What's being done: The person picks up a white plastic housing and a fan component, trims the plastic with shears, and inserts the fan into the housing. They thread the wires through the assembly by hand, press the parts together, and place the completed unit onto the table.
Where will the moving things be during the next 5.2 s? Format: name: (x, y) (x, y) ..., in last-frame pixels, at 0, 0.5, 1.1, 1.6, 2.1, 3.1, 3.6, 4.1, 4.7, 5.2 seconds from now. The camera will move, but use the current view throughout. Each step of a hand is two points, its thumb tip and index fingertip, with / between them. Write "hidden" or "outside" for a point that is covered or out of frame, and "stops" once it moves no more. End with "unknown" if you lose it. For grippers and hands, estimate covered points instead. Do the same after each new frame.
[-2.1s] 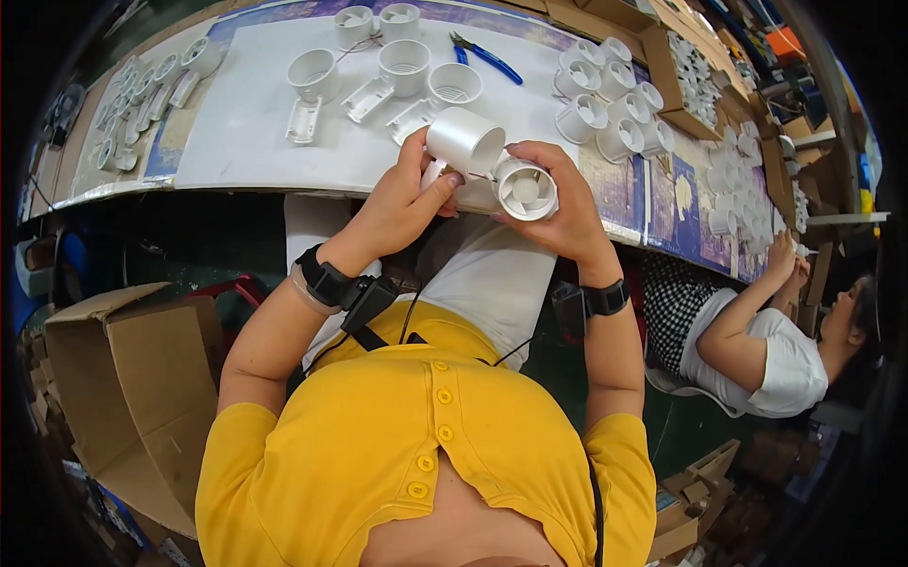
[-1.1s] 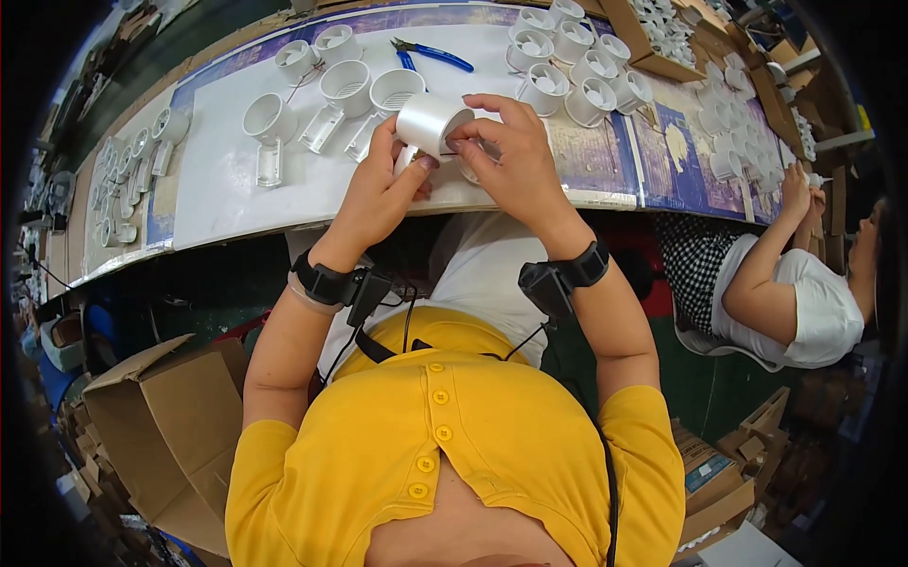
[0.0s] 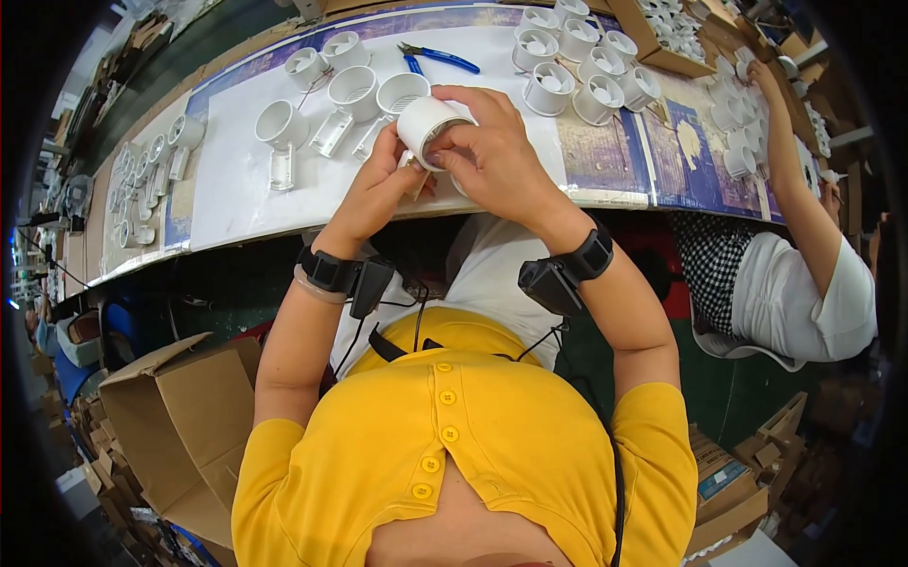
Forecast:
white plastic fan housing with handle: (427, 132) (429, 132) (429, 131) (431, 130) (429, 131) (431, 131) (445, 142) stops
white fan component with wires: (472, 176) (472, 176) (472, 176) (472, 176) (472, 176) (497, 153) (490, 141) (469, 133) (463, 130) (458, 131)
left hand: (421, 162)/(421, 122) (426, 164)/(421, 117) (426, 159)/(430, 118) (427, 157)/(432, 117) (425, 161)/(428, 115) (423, 161)/(421, 117) (449, 166)/(433, 128) (446, 153)/(441, 129) (441, 170)/(427, 139) (448, 164)/(440, 161)
right hand: (445, 156)/(435, 148) (456, 170)/(444, 157) (454, 166)/(444, 152) (452, 164)/(444, 150) (454, 166)/(442, 154) (472, 179)/(489, 123) (474, 109)/(498, 113) (459, 106)/(453, 83) (472, 146)/(439, 101) (462, 145)/(430, 104)

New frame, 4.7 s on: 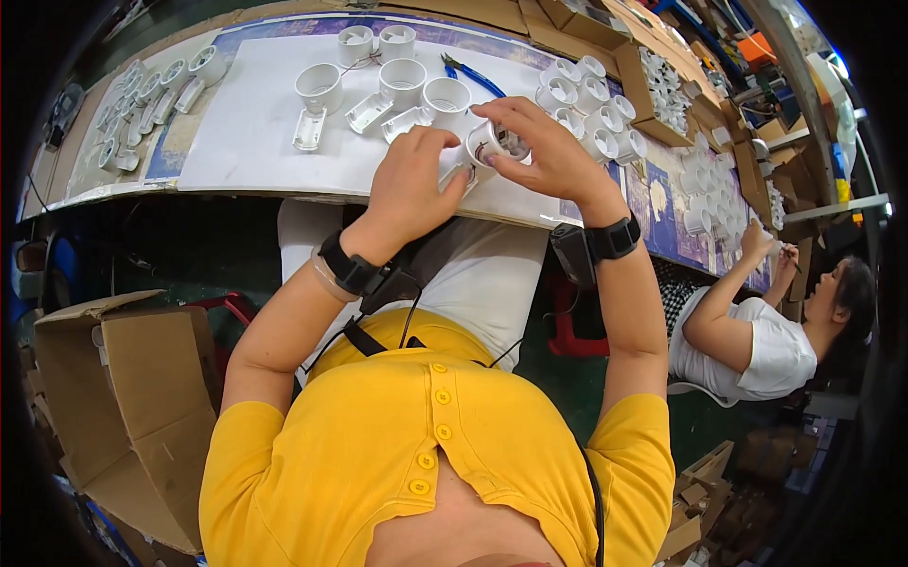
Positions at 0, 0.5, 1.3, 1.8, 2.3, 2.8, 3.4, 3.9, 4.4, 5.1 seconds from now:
white plastic fan housing with handle: (472, 156) (476, 154) (474, 162) (480, 164) (462, 180) (450, 182) (454, 181) (454, 177) (458, 179) (465, 178)
white fan component with wires: (498, 143) (495, 142) (486, 148) (494, 152) (477, 148) (470, 149) (463, 150) stops
left hand: (459, 173)/(454, 143) (465, 170)/(460, 165) (456, 185)/(452, 179) (459, 182)/(455, 174) (450, 136)/(473, 135) (443, 137)/(464, 134) (441, 132)/(466, 127) (441, 129)/(466, 125) (442, 131)/(468, 130) (448, 151)/(468, 141)
right hand: (497, 159)/(482, 113) (490, 156)/(475, 114) (490, 165)/(459, 129) (493, 182)/(466, 134) (482, 165)/(454, 132) (470, 149)/(441, 134) (484, 158)/(466, 135) (477, 184)/(462, 175) (479, 173)/(476, 167) (480, 169)/(478, 176)

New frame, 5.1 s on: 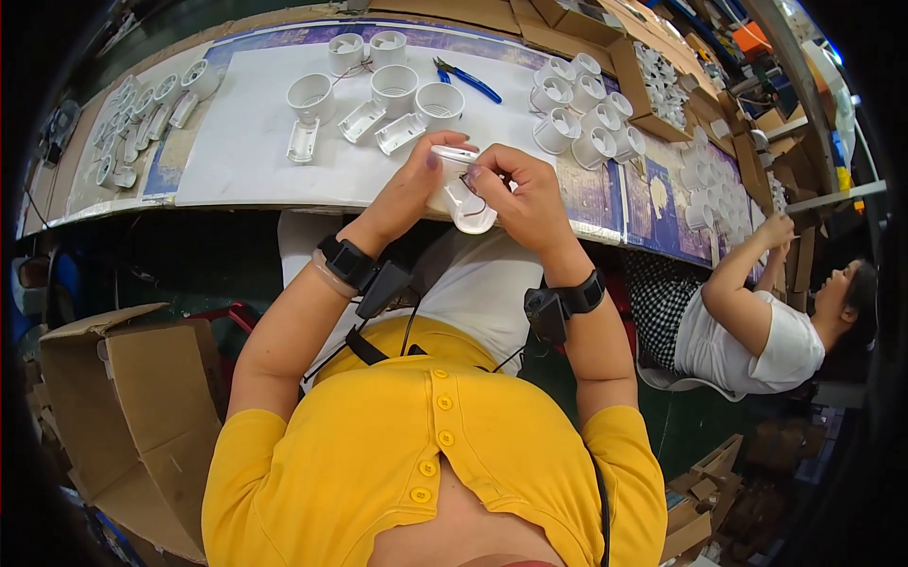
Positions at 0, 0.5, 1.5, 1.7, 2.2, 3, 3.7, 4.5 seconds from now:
left hand: (442, 158)/(462, 146) (464, 222)/(465, 165) (465, 222)/(466, 167) (465, 222)/(467, 167) (463, 227)/(458, 164) (461, 225)/(454, 163) (462, 216)/(462, 155) (482, 207)/(444, 111)
right hand: (474, 175)/(473, 182) (470, 174)/(472, 183) (474, 157)/(461, 155) (478, 157)/(463, 158) (483, 137)/(465, 135) (453, 166)/(439, 159) (462, 157)/(444, 164) (471, 150)/(450, 151)

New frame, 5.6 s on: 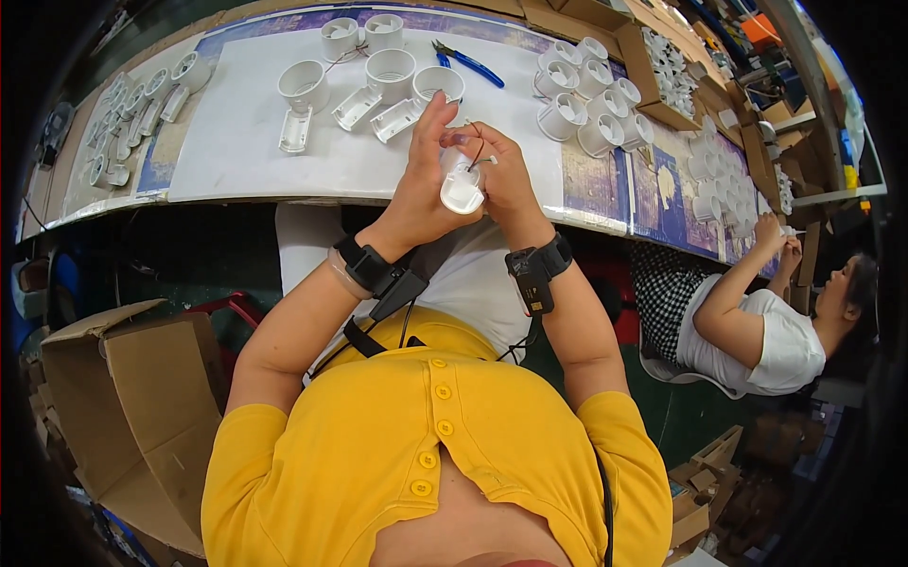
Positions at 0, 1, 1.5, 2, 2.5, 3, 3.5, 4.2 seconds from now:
white plastic fan housing with handle: (460, 181) (451, 160) (483, 162) (475, 164) (484, 149) (480, 156) (466, 151) (468, 152)
left hand: (470, 192)/(447, 100) (480, 181)/(454, 110) (499, 194)/(483, 119) (451, 150)/(463, 117) (484, 172)/(469, 109) (478, 181)/(474, 109) (453, 135)/(455, 110) (466, 185)/(472, 116)
right hand: (457, 139)/(444, 141) (489, 135)/(465, 127) (518, 127)/(498, 121) (506, 131)/(484, 121) (523, 116)/(494, 106) (463, 172)/(484, 108) (466, 156)/(479, 113) (495, 130)/(479, 104)

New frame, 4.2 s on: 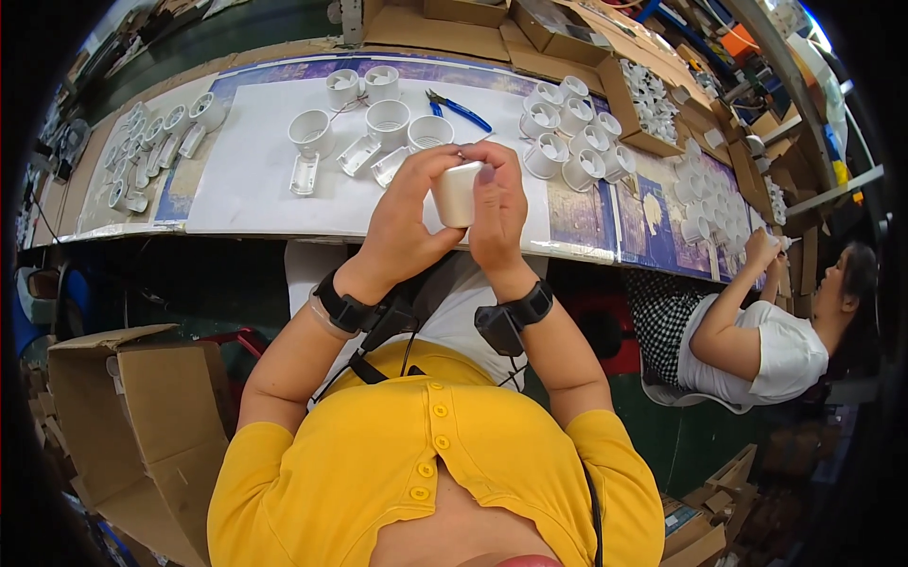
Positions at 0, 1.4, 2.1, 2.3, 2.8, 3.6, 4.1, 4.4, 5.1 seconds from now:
white plastic fan housing with handle: (458, 194) (468, 165) (431, 189) (428, 189) (427, 191) (430, 212) (464, 223) (407, 198) (228, 124)
white fan component with wires: hidden hidden hidden hidden (456, 173) (473, 201) (483, 218) (417, 188) (225, 113)
left hand: (459, 224)/(460, 161) (431, 179)/(430, 151) (451, 185)/(432, 143) (461, 196)/(431, 146) (454, 211)/(418, 135) (460, 252)/(425, 151) (434, 262)/(430, 198) (388, 235)/(375, 189) (237, 138)/(212, 138)
right hand: (479, 174)/(465, 150) (514, 157)/(494, 127) (481, 171)/(460, 153) (478, 170)/(457, 150) (468, 191)/(447, 135) (460, 237)/(443, 176) (487, 242)/(465, 188) (447, 219)/(427, 170) (489, 212)/(482, 189)

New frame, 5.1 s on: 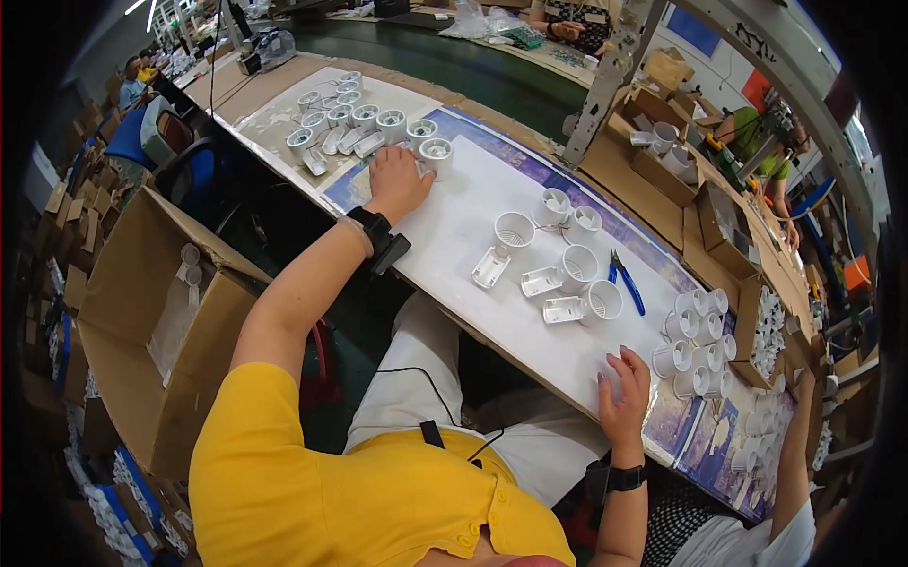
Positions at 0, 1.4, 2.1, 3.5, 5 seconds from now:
white plastic fan housing with handle: (433, 159) (392, 96) hidden hidden hidden
white plastic fan housing with handle: (594, 302) (594, 302) (594, 302) (603, 360) (564, 313)
white plastic fan housing with handle: (570, 269) (570, 269) (570, 269) (536, 268) (522, 261)
cluster of assembled white fans: (348, 123) (335, 107) (349, 111) stops
left hand: (435, 179)/(412, 160) (406, 104)/(352, 101) (507, 238)/(487, 182) (521, 315)/(533, 269) (536, 286)/(560, 313)
right hand: (606, 380)/(612, 360) (607, 389)/(604, 373) (597, 376)/(615, 347) (589, 371)/(628, 337) (629, 312)/(633, 296)

